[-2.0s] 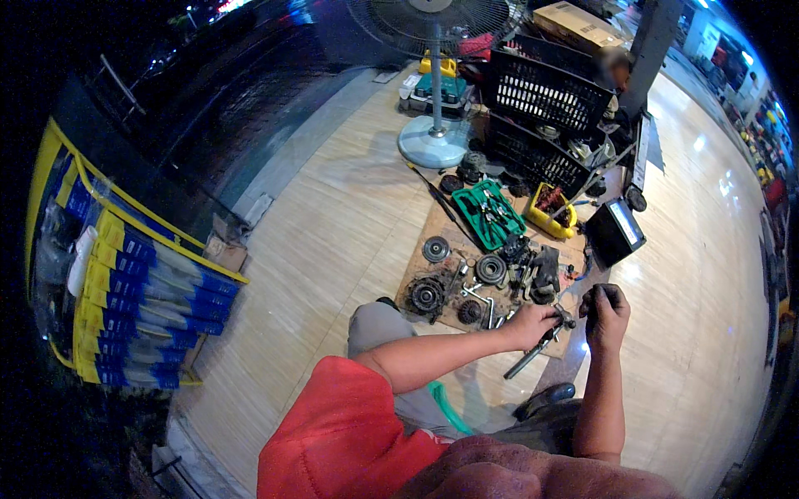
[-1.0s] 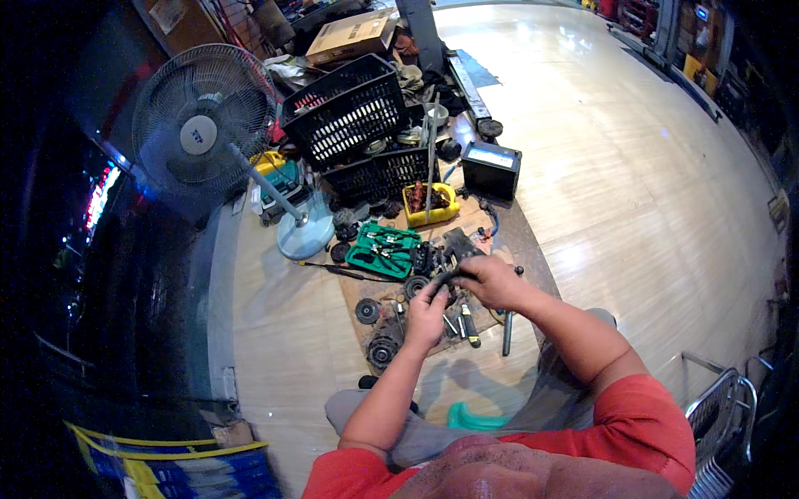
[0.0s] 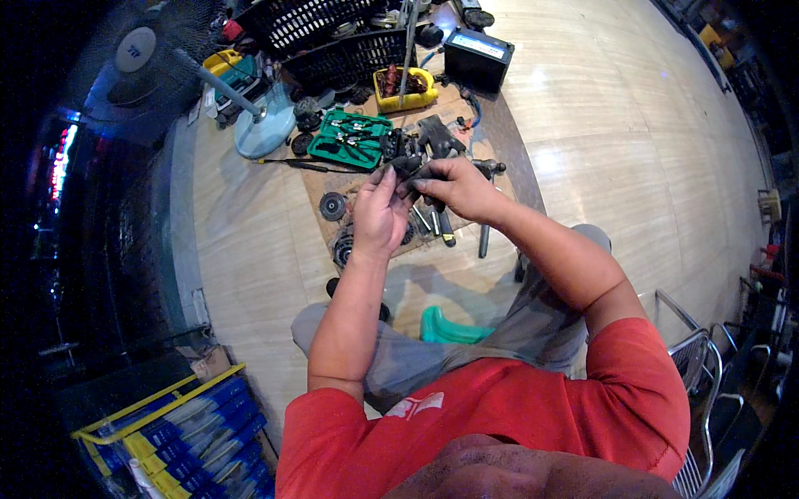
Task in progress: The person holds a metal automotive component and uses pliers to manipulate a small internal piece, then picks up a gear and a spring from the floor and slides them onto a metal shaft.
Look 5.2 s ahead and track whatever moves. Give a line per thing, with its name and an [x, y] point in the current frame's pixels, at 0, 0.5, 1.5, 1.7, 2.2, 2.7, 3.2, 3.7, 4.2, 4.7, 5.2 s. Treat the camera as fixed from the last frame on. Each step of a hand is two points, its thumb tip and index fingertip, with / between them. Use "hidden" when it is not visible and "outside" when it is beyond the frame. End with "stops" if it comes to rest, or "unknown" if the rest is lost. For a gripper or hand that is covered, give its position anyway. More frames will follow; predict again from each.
small dark metal component: [402, 178] [404, 175] [388, 178] [396, 178] [424, 200] [408, 186] [402, 179] [411, 180] [389, 172] [391, 173] [422, 198]
left hand: [389, 169]/[401, 160] [393, 165]/[400, 158] [378, 163]/[386, 159] [388, 168]/[396, 165] [428, 204]/[428, 202] [409, 184]/[408, 182] [393, 175]/[399, 168] [408, 177]/[411, 174] [374, 163]/[378, 159] [379, 161]/[384, 157] [424, 200]/[426, 201]
right hand: [419, 188]/[419, 187] [420, 187]/[423, 187] [428, 197]/[434, 189] [436, 193]/[445, 185] [445, 188]/[450, 180] [422, 191]/[433, 186] [418, 191]/[427, 187] [418, 196]/[424, 192] [419, 193]/[429, 190] [422, 198]/[424, 190] [438, 190]/[445, 181]

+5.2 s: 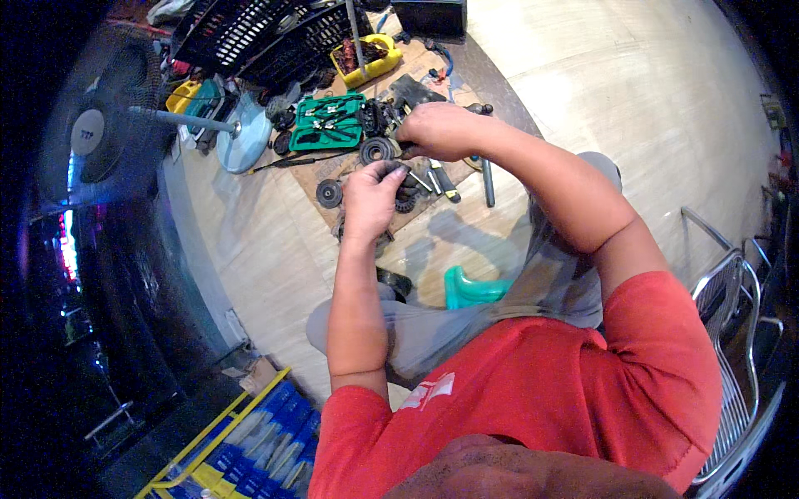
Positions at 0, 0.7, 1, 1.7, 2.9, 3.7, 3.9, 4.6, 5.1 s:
small dark metal component: [398, 168] [369, 161] [370, 158] [372, 162] [370, 159] [327, 165] [329, 168] [383, 174] [380, 172]
left hand: [399, 170]/[404, 170] [357, 151]/[363, 144] [355, 153]/[359, 146] [358, 159]/[367, 149] [359, 157]/[366, 146] [301, 161]/[317, 149] [301, 158]/[314, 151] [393, 179]/[396, 180] [390, 167]/[390, 163]
right hand: [411, 156]/[417, 144] [391, 171]/[399, 164] [388, 173]/[396, 167] [403, 162]/[406, 153] [386, 166]/[392, 159] [361, 176]/[367, 169] [360, 183]/[364, 173] [402, 165]/[402, 159] [399, 165]/[395, 157]

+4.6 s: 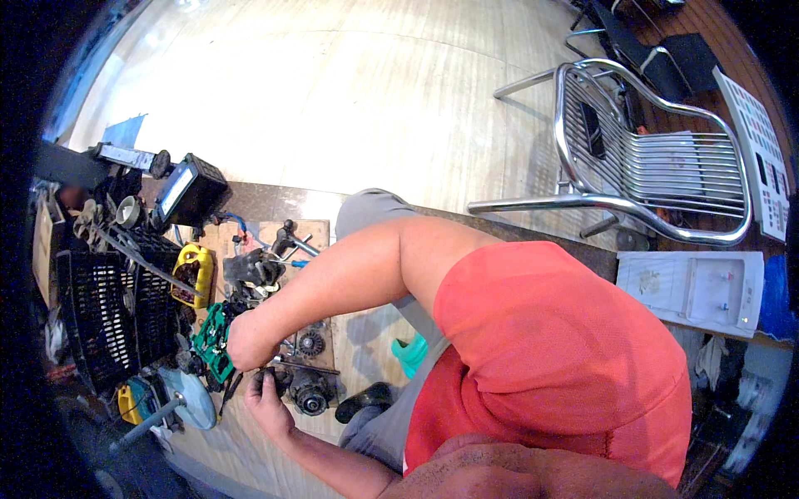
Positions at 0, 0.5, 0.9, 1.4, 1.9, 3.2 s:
small dark metal component: [260, 375] [258, 375] [250, 380] [240, 388] [234, 396] [252, 376]
left hand: [266, 373]/[270, 369] [258, 366]/[258, 360] [237, 376]/[239, 363] [225, 390]/[225, 376] [219, 404]/[217, 384] [251, 370]/[252, 363]
right hand: [262, 357]/[259, 352] [260, 360]/[255, 356] [262, 368]/[258, 363] [264, 371]/[261, 367] [256, 382]/[253, 374] [256, 363]/[252, 357]

